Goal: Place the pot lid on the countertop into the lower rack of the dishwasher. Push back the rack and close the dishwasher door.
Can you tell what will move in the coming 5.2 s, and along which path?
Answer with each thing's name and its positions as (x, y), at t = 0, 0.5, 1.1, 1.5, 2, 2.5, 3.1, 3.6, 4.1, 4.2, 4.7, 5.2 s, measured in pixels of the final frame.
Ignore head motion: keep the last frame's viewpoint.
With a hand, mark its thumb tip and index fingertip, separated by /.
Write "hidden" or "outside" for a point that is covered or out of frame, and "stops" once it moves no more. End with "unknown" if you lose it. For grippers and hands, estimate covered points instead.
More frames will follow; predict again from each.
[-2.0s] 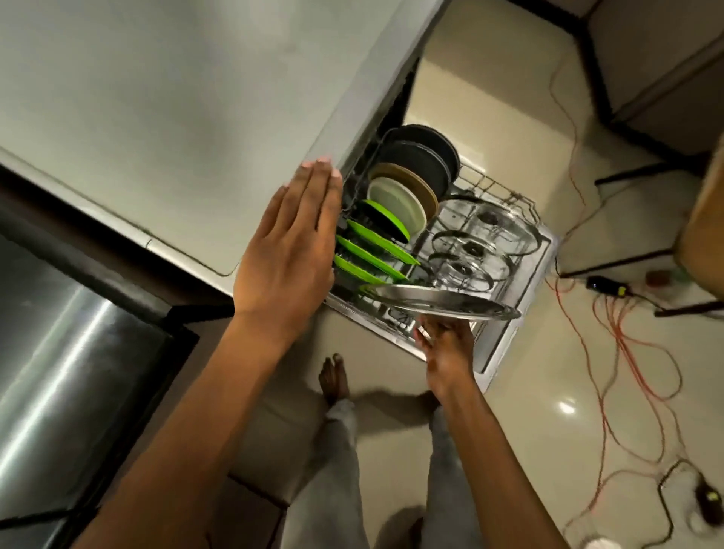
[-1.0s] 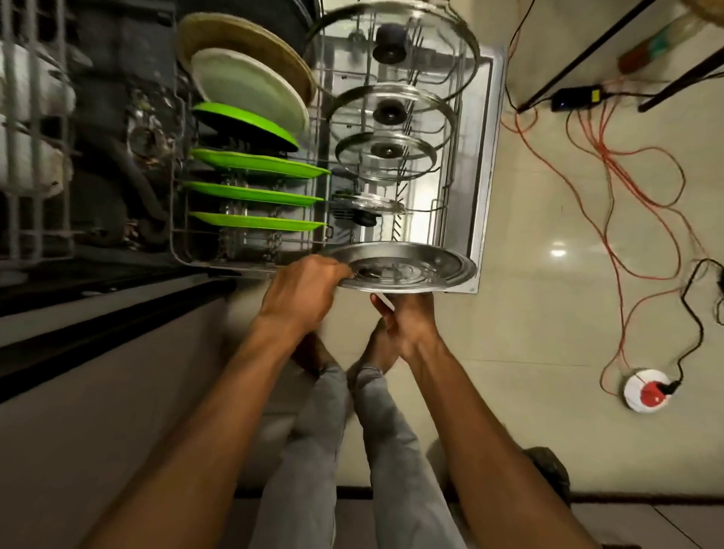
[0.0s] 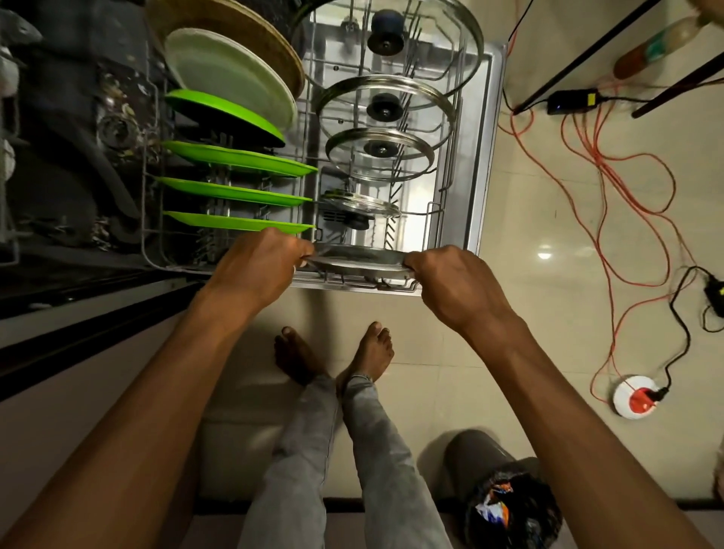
wire dishwasher rack of plates and lids: (303, 141) (303, 141) (303, 141) (303, 141) (303, 141) (303, 141) (303, 141) (303, 141) (317, 138) (304, 134) (257, 125) (226, 123)
left hand: (287, 256)/(311, 258) (291, 245)/(310, 246) (295, 272)/(266, 231) (297, 292)/(288, 281) (441, 315)/(443, 314) (509, 293)/(460, 286) (541, 250)/(488, 252) (480, 198)/(440, 214) (427, 205)/(410, 215) (416, 201)/(394, 213) (357, 196)/(331, 207) (318, 198)/(294, 193)
right hand: (440, 269)/(414, 265) (421, 265)/(405, 256) (431, 277)/(429, 236) (426, 250)/(432, 217) (573, 221)/(551, 190) (556, 193)/(523, 142) (557, 160)/(517, 118) (486, 173)/(459, 138) (428, 191)/(432, 148) (413, 188)/(412, 145) (361, 174)/(341, 144) (322, 172)/(293, 142)

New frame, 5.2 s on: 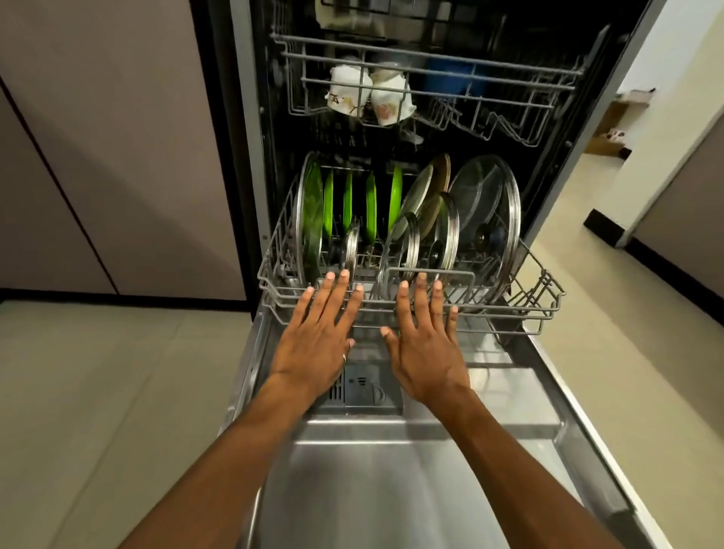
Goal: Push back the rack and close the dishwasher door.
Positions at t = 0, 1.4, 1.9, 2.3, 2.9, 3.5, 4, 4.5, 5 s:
wire dishwasher rack of plates and lids: (407, 255) (396, 213) (396, 212) (399, 214) (396, 236) stops
stainless steel dishwasher door: (419, 441) (419, 441) (419, 441) (419, 441) (419, 441) (419, 441) (409, 430) stops
left hand: (355, 333)/(355, 279) (347, 250)/(359, 213) (353, 270)/(358, 218) (358, 305)/(355, 253) (326, 438)/(317, 381) outside outside outside outside
right hand: (387, 325)/(407, 282) (378, 244)/(388, 215) (374, 250)/(388, 215) (368, 252)/(386, 215) (405, 395)/(413, 372) outside outside outside outside

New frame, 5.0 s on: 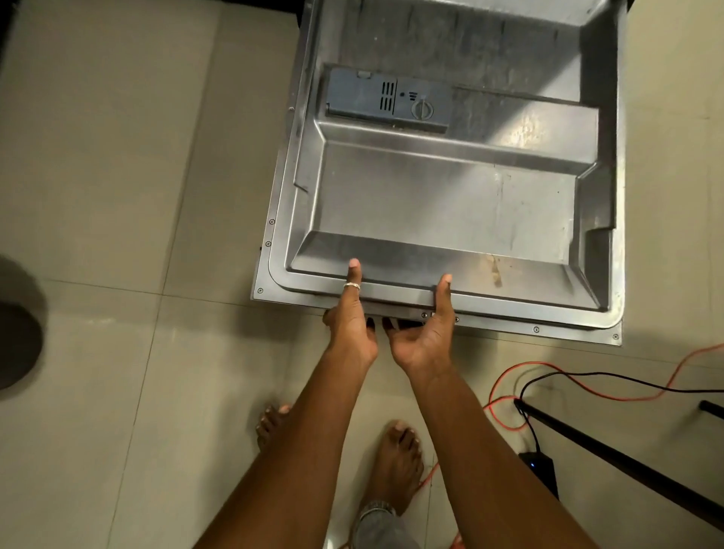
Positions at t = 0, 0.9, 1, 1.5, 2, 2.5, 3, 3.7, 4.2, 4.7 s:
stainless steel dishwasher door: (450, 153) (510, 75) (526, 58) (566, 9) outside outside outside outside outside outside
left hand: (367, 259)/(356, 290) outside/(357, 30) outside unknown
right hand: (435, 275)/(417, 283) outside/(641, 3) unknown

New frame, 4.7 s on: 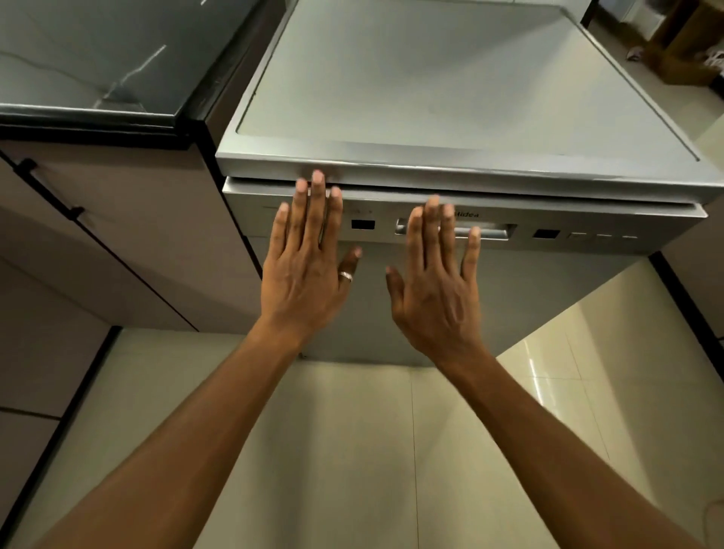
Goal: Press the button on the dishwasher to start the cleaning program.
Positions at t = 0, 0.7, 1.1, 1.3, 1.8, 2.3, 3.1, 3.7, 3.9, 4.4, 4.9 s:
stainless steel dishwasher door: (452, 272) (440, 266) stops
left hand: (356, 245)/(328, 187) (326, 262)/(287, 203) (331, 269)/(287, 205) (329, 269)/(285, 201) (319, 262)/(285, 207) (319, 266)/(262, 203) (295, 260)/(247, 209) (291, 259)/(250, 204) stops
right hand: (393, 262)/(425, 207) (350, 258)/(391, 206) (346, 262)/(390, 206) (346, 260)/(391, 203) (354, 269)/(392, 208) (355, 276)/(386, 212) (287, 265)/(283, 220) (283, 258)/(281, 211) (285, 257)/(283, 210) (286, 260)/(284, 209) (288, 250)/(284, 204)

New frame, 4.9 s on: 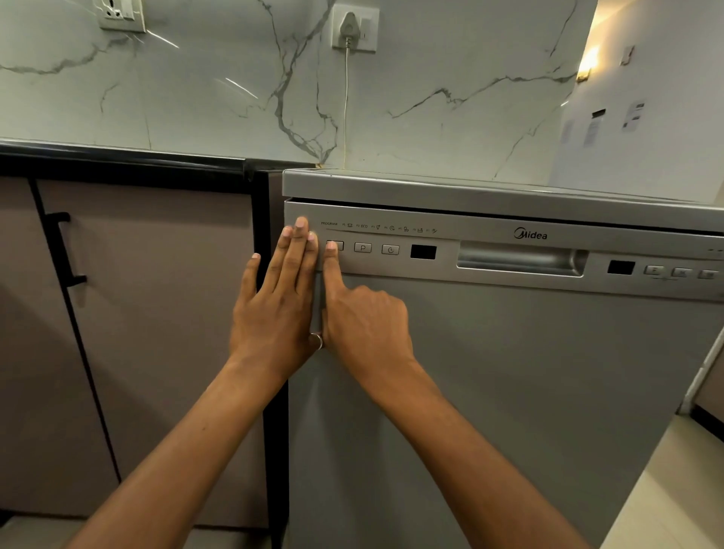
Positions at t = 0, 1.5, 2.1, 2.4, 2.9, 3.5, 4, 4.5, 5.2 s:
left hand: (322, 334)/(300, 236) (340, 344)/(306, 232) (341, 345)/(305, 233) (341, 344)/(305, 233) (343, 344)/(306, 232) (342, 343)/(306, 234) (342, 342)/(306, 234) (346, 343)/(308, 232) (333, 347)/(309, 233)
right hand: (332, 295)/(340, 231) (365, 308)/(372, 237) (362, 303)/(367, 232) (363, 299)/(365, 234) (362, 292)/(365, 229) (361, 292)/(364, 228) (367, 305)/(370, 256) (378, 299)/(373, 235) (521, 299)/(516, 250)

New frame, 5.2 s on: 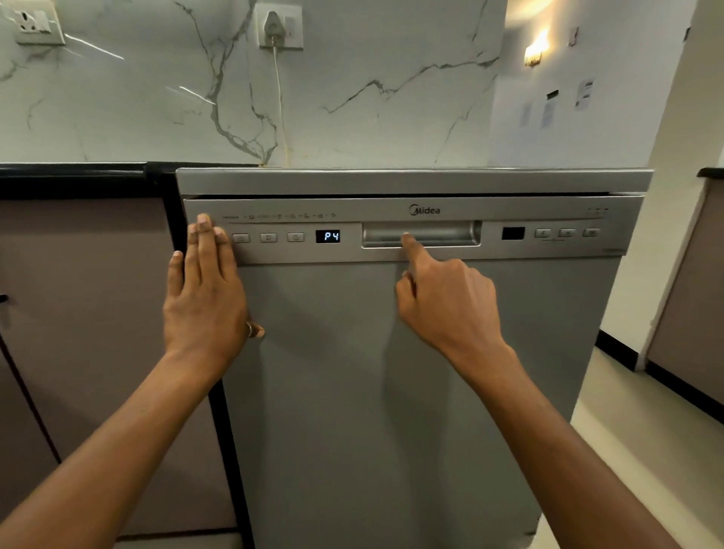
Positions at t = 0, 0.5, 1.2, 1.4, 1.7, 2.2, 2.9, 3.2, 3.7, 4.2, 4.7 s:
left hand: (254, 336)/(209, 229) (357, 331)/(357, 236) (378, 321)/(413, 251) (379, 318)/(414, 250) (382, 317)/(415, 250) (371, 327)/(409, 253) (371, 328)/(406, 254) (368, 325)/(406, 254) (372, 328)/(406, 255) (377, 323)/(404, 252) (381, 320)/(410, 250)
right hand: (412, 270)/(407, 226) (539, 285)/(545, 243) (592, 287)/(607, 225) (592, 285)/(602, 224) (593, 287)/(602, 225) (590, 288)/(602, 224) (586, 288)/(597, 227) (591, 288)/(598, 226) (604, 295)/(599, 224) (573, 299)/(587, 231) (545, 304)/(567, 243)

